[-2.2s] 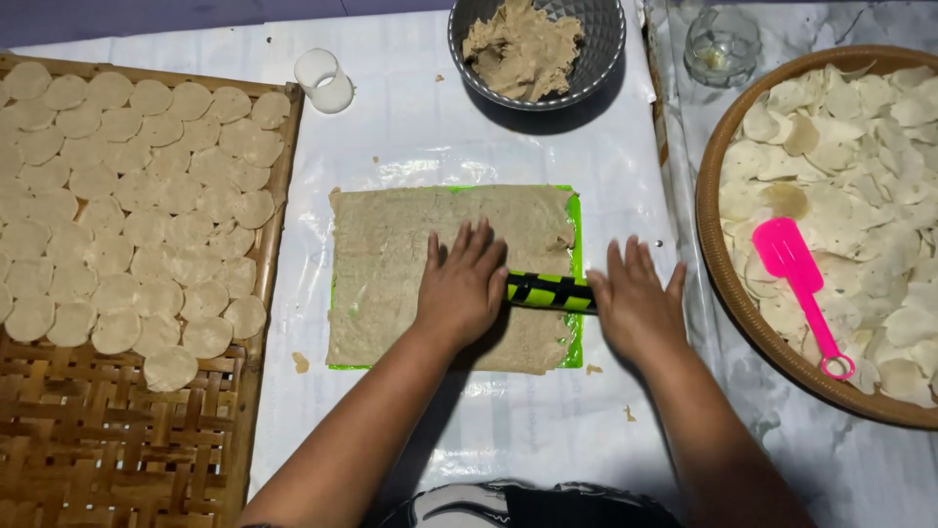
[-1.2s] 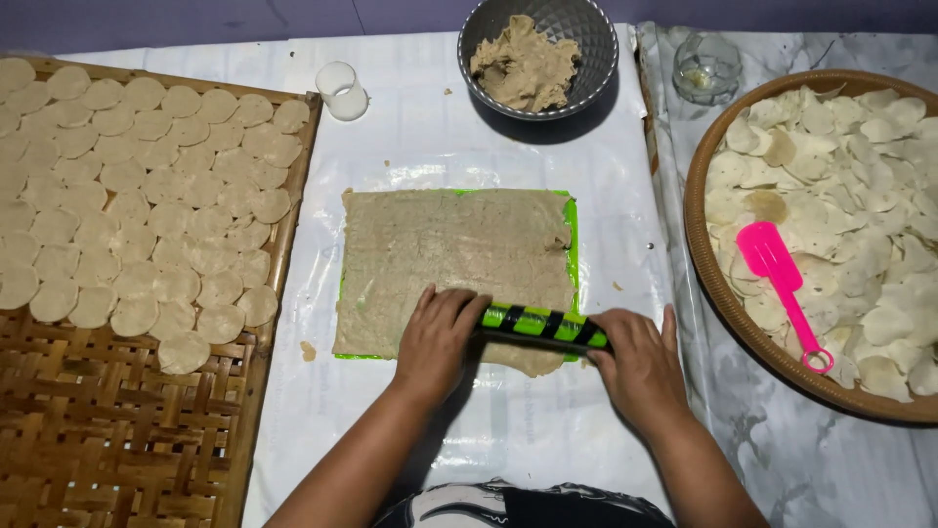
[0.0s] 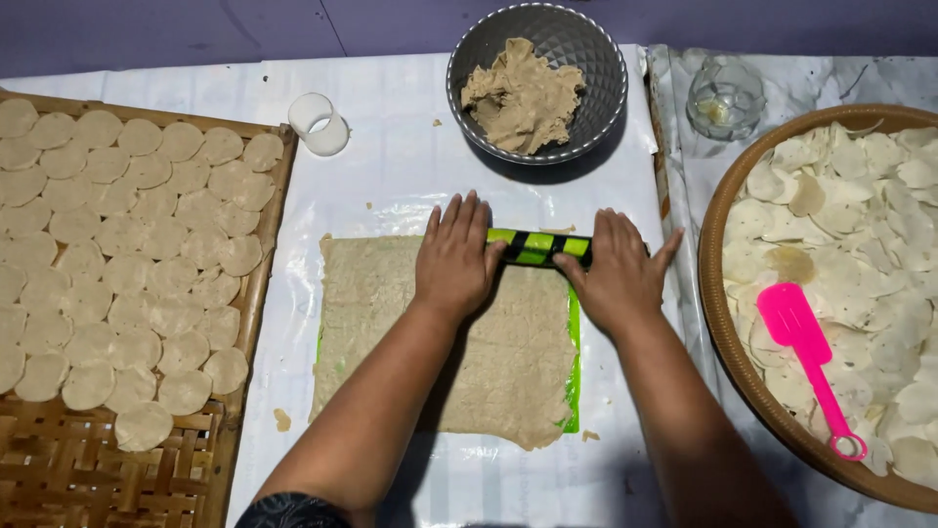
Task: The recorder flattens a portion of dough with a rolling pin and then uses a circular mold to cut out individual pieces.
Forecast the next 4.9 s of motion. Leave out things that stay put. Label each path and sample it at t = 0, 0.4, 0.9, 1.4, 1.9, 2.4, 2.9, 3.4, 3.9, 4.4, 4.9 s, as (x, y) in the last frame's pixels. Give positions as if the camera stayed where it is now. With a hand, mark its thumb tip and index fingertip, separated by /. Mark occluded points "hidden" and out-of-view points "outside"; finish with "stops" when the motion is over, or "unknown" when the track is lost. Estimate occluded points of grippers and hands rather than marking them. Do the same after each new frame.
green and black striped rolling pin: (536, 248) (545, 217) (529, 258) (536, 219) (526, 374) (534, 462) (571, 421) (687, 319) (636, 332) stops
clear plastic circular mold: (318, 125) (318, 125) (318, 125) (318, 125) (318, 125) (318, 125) (318, 125) (318, 125) (318, 125) (353, 166) (339, 389)
left hand: (501, 237)/(484, 198) (501, 248)/(495, 203) (495, 252)/(478, 209) (491, 179)/(468, 142) (496, 284)/(460, 230) (490, 435)/(471, 381) (448, 515)/(417, 458) (324, 457)/(286, 420) (326, 455)/(293, 418) (307, 457)/(287, 416) (293, 466)/(289, 420)
right hand: (557, 256)/(606, 212) (589, 245)/(592, 209) (562, 262)/(593, 220) (583, 254)/(590, 216) (556, 336)/(571, 291) (567, 461)/(584, 397) (614, 497)/(630, 444) (667, 395)/(687, 345) (561, 328)/(572, 279) (352, 198)/(348, 171) (351, 422)/(354, 408)

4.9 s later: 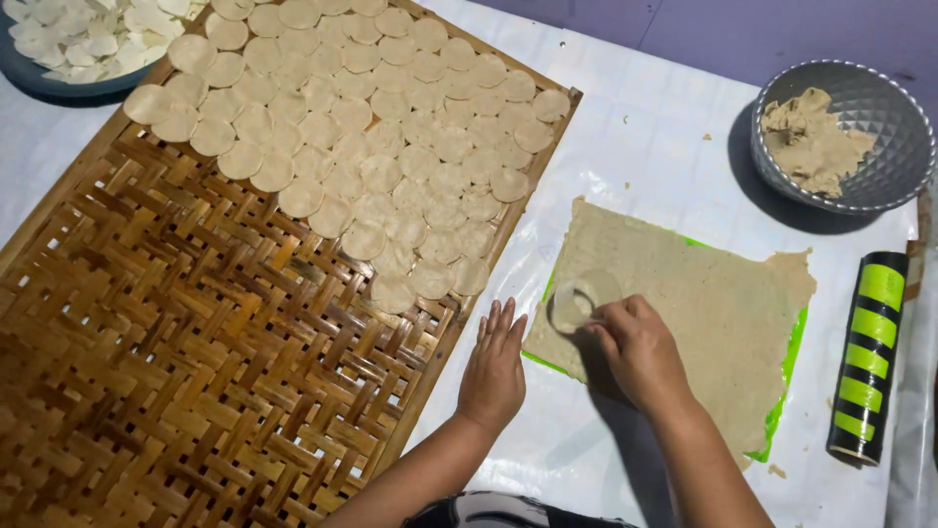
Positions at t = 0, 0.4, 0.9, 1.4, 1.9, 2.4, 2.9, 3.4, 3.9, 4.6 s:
clear plastic circular mold: (580, 301) (560, 332) (547, 331) (551, 328) (614, 346) (597, 348) (638, 340) (648, 375) (643, 368) (701, 396)
right hand: (595, 330)/(600, 319) (565, 362)/(573, 352) (530, 338)/(550, 307) (527, 329)/(545, 312) (608, 338)/(615, 320) (580, 345)/(594, 333) (637, 329)/(643, 314) (636, 370)/(646, 356) (638, 357)/(648, 346) (689, 390)/(702, 379)

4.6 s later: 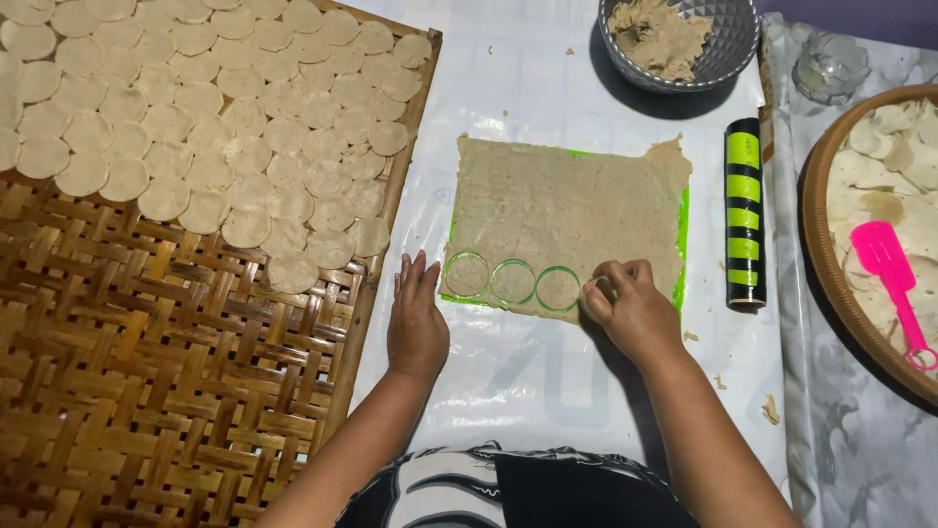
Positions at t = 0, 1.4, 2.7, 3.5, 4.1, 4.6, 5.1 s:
clear plastic circular mold: (601, 295) (651, 304) (655, 251) (618, 256) (573, 252) (574, 253) (535, 244)
left hand: (426, 300)/(436, 264) (419, 297)/(430, 263) (450, 305)/(438, 326) (448, 308)/(436, 329) stops
right hand: (586, 290)/(598, 279) (642, 290)/(652, 285) (649, 234)/(659, 226) (606, 239)/(620, 235) (559, 242)/(570, 235) (560, 242)/(569, 236) (521, 234)/(531, 223)

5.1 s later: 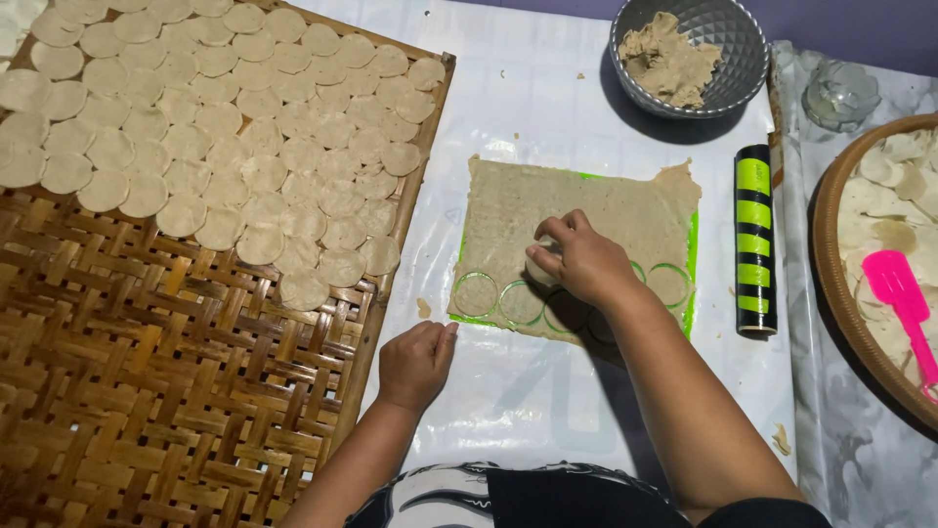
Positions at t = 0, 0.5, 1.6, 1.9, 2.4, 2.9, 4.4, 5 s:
clear plastic circular mold: (545, 261) (535, 260) (492, 255) (495, 231) (478, 217) (529, 202) (568, 223) (623, 230)
right hand: (531, 251)/(541, 239) (522, 251)/(532, 244) (478, 250)/(487, 236) (482, 219)/(490, 211) (462, 211)/(470, 197) (512, 189)/(522, 180) (556, 209)/(569, 204) (614, 214)/(626, 206)

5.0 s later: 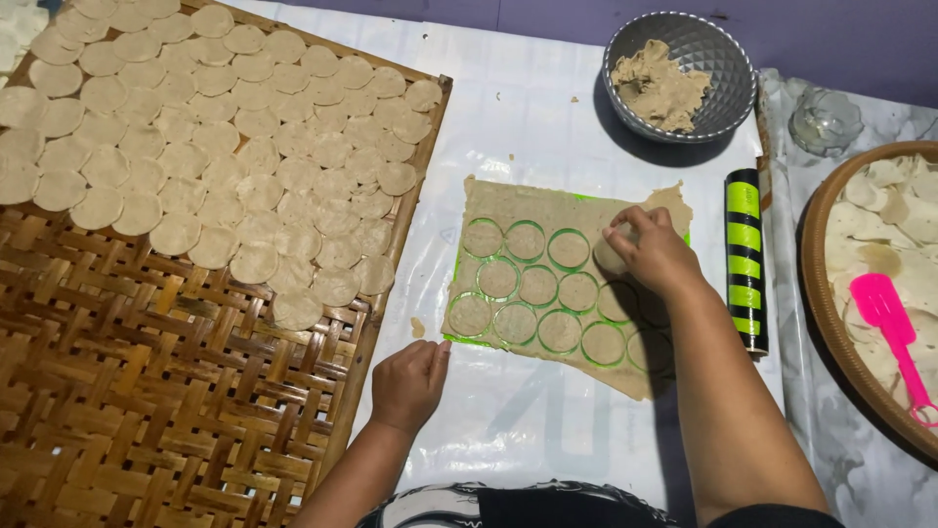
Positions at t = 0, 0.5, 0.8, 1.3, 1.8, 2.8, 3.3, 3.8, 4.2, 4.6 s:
clear plastic circular mold: (616, 249) (609, 257) (633, 247) (659, 259) (684, 231) (644, 221) (623, 222) (623, 218) (588, 216) (584, 216)
right hand: (606, 234)/(618, 225) (598, 242)/(609, 236) (634, 223)/(640, 217) (655, 241)/(663, 237) (695, 200)/(704, 200) (641, 196)/(651, 192) (616, 202)/(627, 200) (617, 192)/(629, 187) (578, 196)/(588, 192) (575, 195)/(586, 192)

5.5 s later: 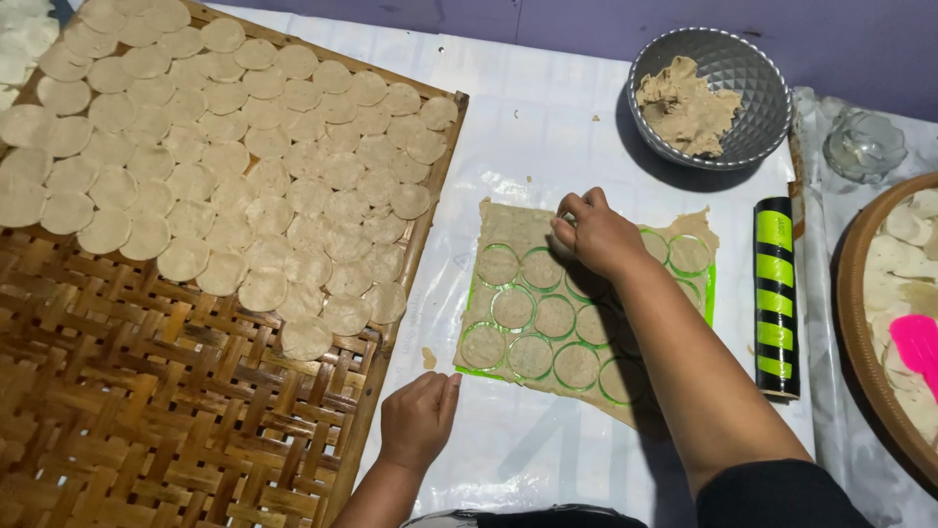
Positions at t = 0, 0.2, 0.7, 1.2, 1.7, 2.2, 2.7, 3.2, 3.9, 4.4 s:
clear plastic circular mold: (564, 236) (562, 235) (522, 230) (518, 230) (558, 167) stops
pink spatula: (920, 353) (920, 353) (920, 353) (920, 353) (920, 353) outside outside (720, 520) outside (642, 512)
left hand: (456, 376)/(444, 397) (455, 376)/(443, 398) (456, 376)/(446, 396) (458, 377)/(447, 397) (456, 374)/(443, 394) (457, 370)/(445, 392) (458, 373)/(449, 386) (453, 382)/(453, 396) (458, 389)/(454, 403) (458, 396)/(453, 405)
right hand: (552, 223)/(563, 214) (550, 220)/(561, 213) (509, 213)/(521, 204) (506, 217)/(514, 207) (549, 158)/(575, 124) (929, 379)/outside outside (695, 519)/(697, 510) (674, 508)/(672, 501) (621, 485)/(622, 480)

